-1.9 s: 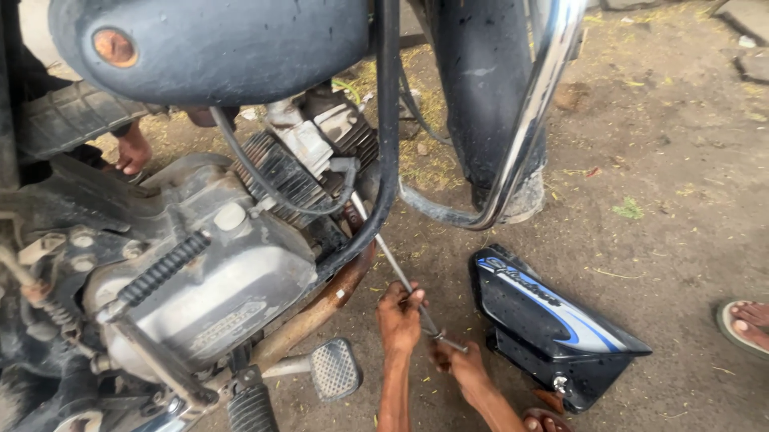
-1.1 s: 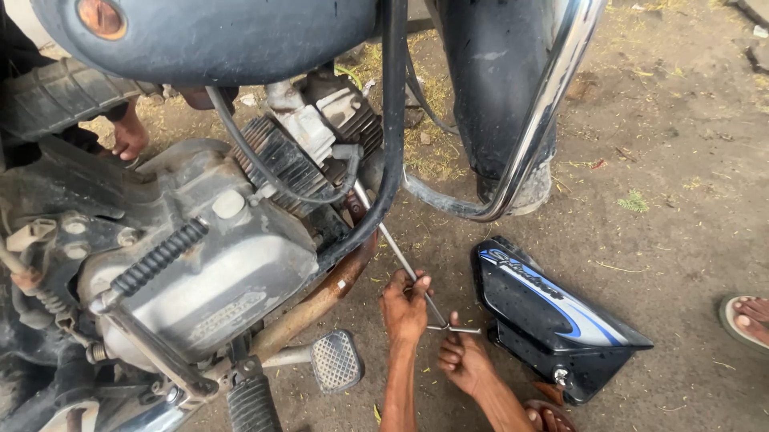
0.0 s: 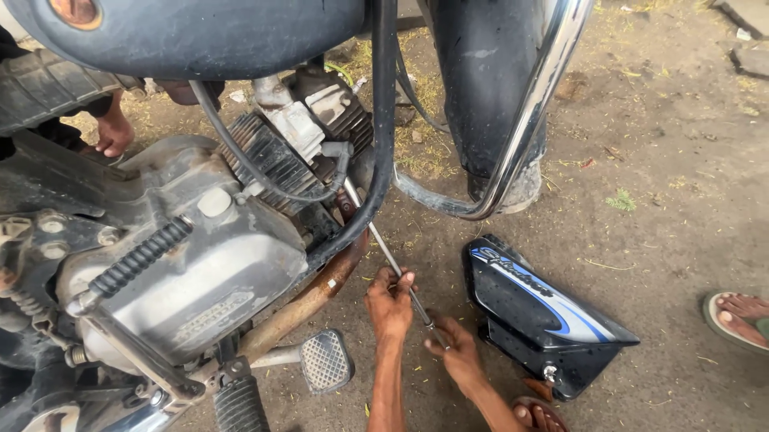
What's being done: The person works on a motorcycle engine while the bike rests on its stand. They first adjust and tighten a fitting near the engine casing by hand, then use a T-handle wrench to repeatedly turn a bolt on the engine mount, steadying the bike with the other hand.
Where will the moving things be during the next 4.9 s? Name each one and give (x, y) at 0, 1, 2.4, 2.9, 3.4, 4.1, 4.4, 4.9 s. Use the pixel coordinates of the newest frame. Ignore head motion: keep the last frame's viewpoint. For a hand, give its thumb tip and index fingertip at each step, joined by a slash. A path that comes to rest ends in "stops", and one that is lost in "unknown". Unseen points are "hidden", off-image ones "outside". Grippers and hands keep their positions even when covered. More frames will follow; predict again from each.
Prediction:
metal T-handle socket wrench: (392, 260) (392, 260) (391, 249) (393, 257) (396, 251) (397, 280) (380, 298) (364, 276)
left hand: (411, 273)/(408, 271) (412, 271)/(408, 266) (409, 264)/(403, 263) (410, 264)/(403, 261) (410, 264)/(405, 267) (403, 289)/(401, 282) (385, 305)/(385, 297) (369, 287)/(363, 274)
right hand: (432, 322)/(428, 322) (436, 317)/(432, 319) (437, 323)/(434, 331) (439, 325)/(440, 315) (447, 320)/(445, 312) (431, 342)/(419, 350) (408, 361)/(396, 368) (399, 346)/(386, 345)

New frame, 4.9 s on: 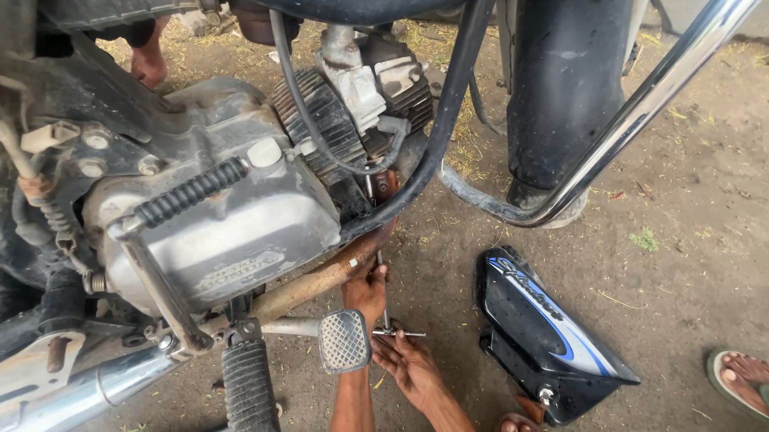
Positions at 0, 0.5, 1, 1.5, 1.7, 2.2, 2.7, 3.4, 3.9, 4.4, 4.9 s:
metal T-handle socket wrench: (380, 258) (390, 250) stops
left hand: (384, 269)/(379, 256) (400, 265)/(401, 255) (400, 261)/(400, 253) (407, 259)/(404, 252) (404, 255)/(403, 251) (400, 252)/(399, 249) stops
right hand: (401, 333)/(387, 330) (418, 315)/(405, 319) (422, 318)/(411, 330) (430, 308)/(423, 326) (417, 311)/(414, 317) (418, 313)/(410, 318) (417, 313)/(412, 318) (424, 315)/(415, 322) (418, 315)/(420, 301) (421, 305)/(412, 314) (421, 293)/(408, 299)

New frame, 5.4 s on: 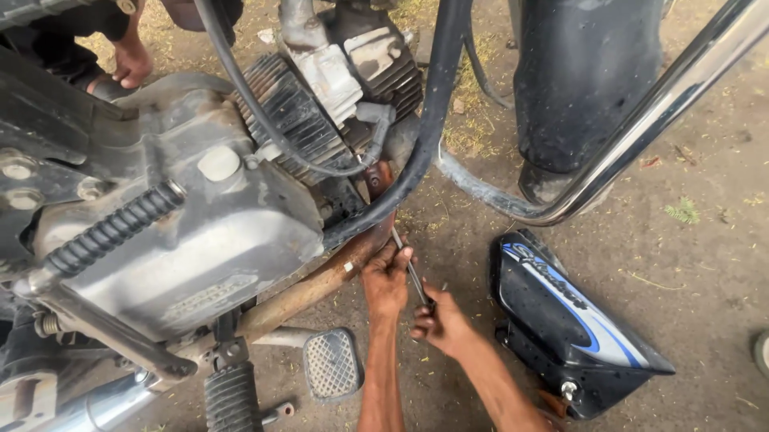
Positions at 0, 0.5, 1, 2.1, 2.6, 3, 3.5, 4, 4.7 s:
metal T-handle socket wrench: (396, 238) (397, 239) (398, 243) (427, 265) (422, 245) (421, 244) (414, 231) (418, 243) (420, 239)
left hand: (408, 252)/(404, 241) (408, 251)/(405, 240) (412, 255)/(410, 246) (439, 290)/(439, 279) (434, 263)/(438, 256) (432, 262)/(439, 248) (431, 268)/(434, 259) (437, 263)/(436, 256) (438, 257)/(436, 247)
right hand: (428, 284)/(428, 300) (433, 308)/(435, 292) (434, 295)/(426, 299) (468, 334)/(441, 339) (464, 316)/(448, 318) (465, 312)/(452, 315) (440, 301)/(440, 314) (455, 331)/(449, 315) (466, 295)/(463, 304)

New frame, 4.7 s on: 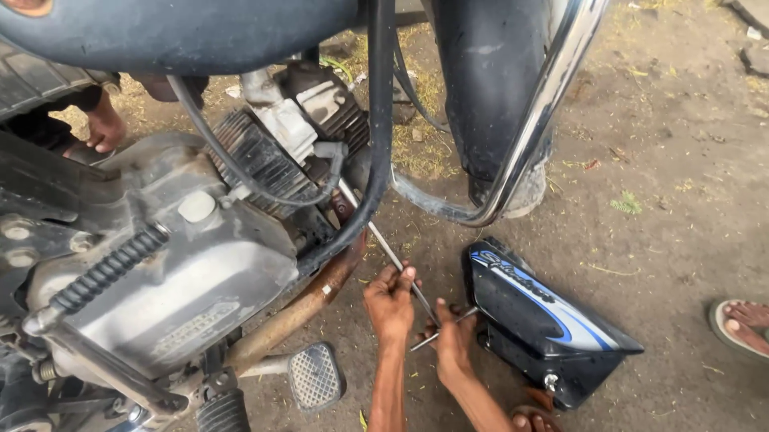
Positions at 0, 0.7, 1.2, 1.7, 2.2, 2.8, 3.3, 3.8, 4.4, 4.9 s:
metal T-handle socket wrench: (393, 256) (399, 258) (399, 252) (395, 256) (391, 255) (394, 248) (417, 284) (377, 282) (375, 273) (371, 272)
left hand: (410, 269)/(407, 261) (413, 273)/(409, 255) (415, 280)/(409, 259) (415, 289)/(443, 292) (446, 289)/(448, 307) (447, 287)/(434, 312) (425, 292)/(417, 284) (388, 295)/(385, 290) (382, 276)/(382, 263) (380, 277)/(387, 266)
right hand: (442, 302)/(440, 310) (443, 322)/(446, 320) (440, 320)/(439, 302) (426, 322)/(432, 298) (443, 319)/(436, 299) (453, 293)/(447, 309) (449, 345)/(447, 346) (407, 345)/(407, 346) (399, 331)/(397, 321) (396, 335)/(393, 317)

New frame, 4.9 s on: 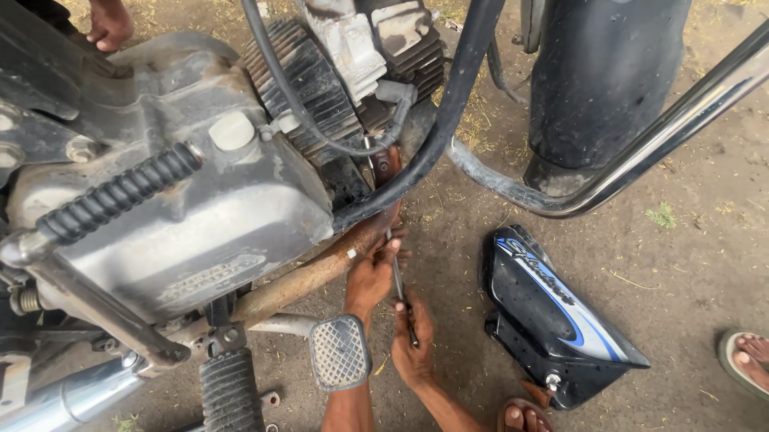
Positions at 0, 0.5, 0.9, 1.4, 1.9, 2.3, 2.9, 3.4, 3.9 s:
metal T-handle socket wrench: (389, 236) (390, 233) (394, 228) (399, 227) (390, 223) (395, 227) (390, 228) (394, 241) (415, 262)
left hand: (399, 245)/(407, 233) (418, 275)/(413, 297) (426, 273)/(401, 304) (409, 257)/(407, 259) (410, 255)/(410, 255) (406, 255)/(400, 244) (402, 257)/(399, 250) (408, 268)/(404, 258) (417, 292)/(414, 284)
right hand: (404, 307)/(404, 288) (425, 296)/(420, 295) (427, 270)/(414, 278) (421, 283)/(433, 285) (419, 266)/(414, 283) (424, 292)/(413, 297) (421, 282)/(411, 292) (413, 309)/(409, 314) (418, 332)/(412, 333)

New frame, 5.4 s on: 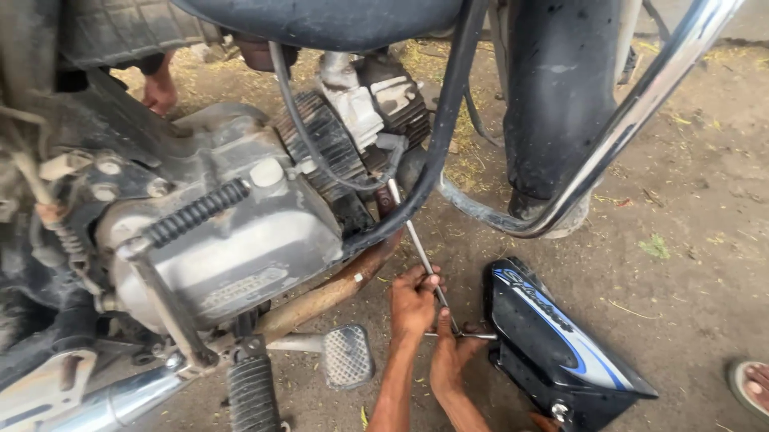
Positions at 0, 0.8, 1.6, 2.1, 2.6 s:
metal T-handle socket wrench: (423, 258) (437, 276) (428, 283) (417, 263) (418, 260)
left hand: (435, 276)/(438, 269) (357, 268)/(356, 264) (435, 280)/(430, 267) (420, 253)/(418, 237) (417, 248)/(419, 236)
right hand: (447, 313)/(470, 319) (502, 336)/(480, 346) (456, 346)/(455, 363) (437, 332)/(436, 323) (454, 320)/(442, 323)

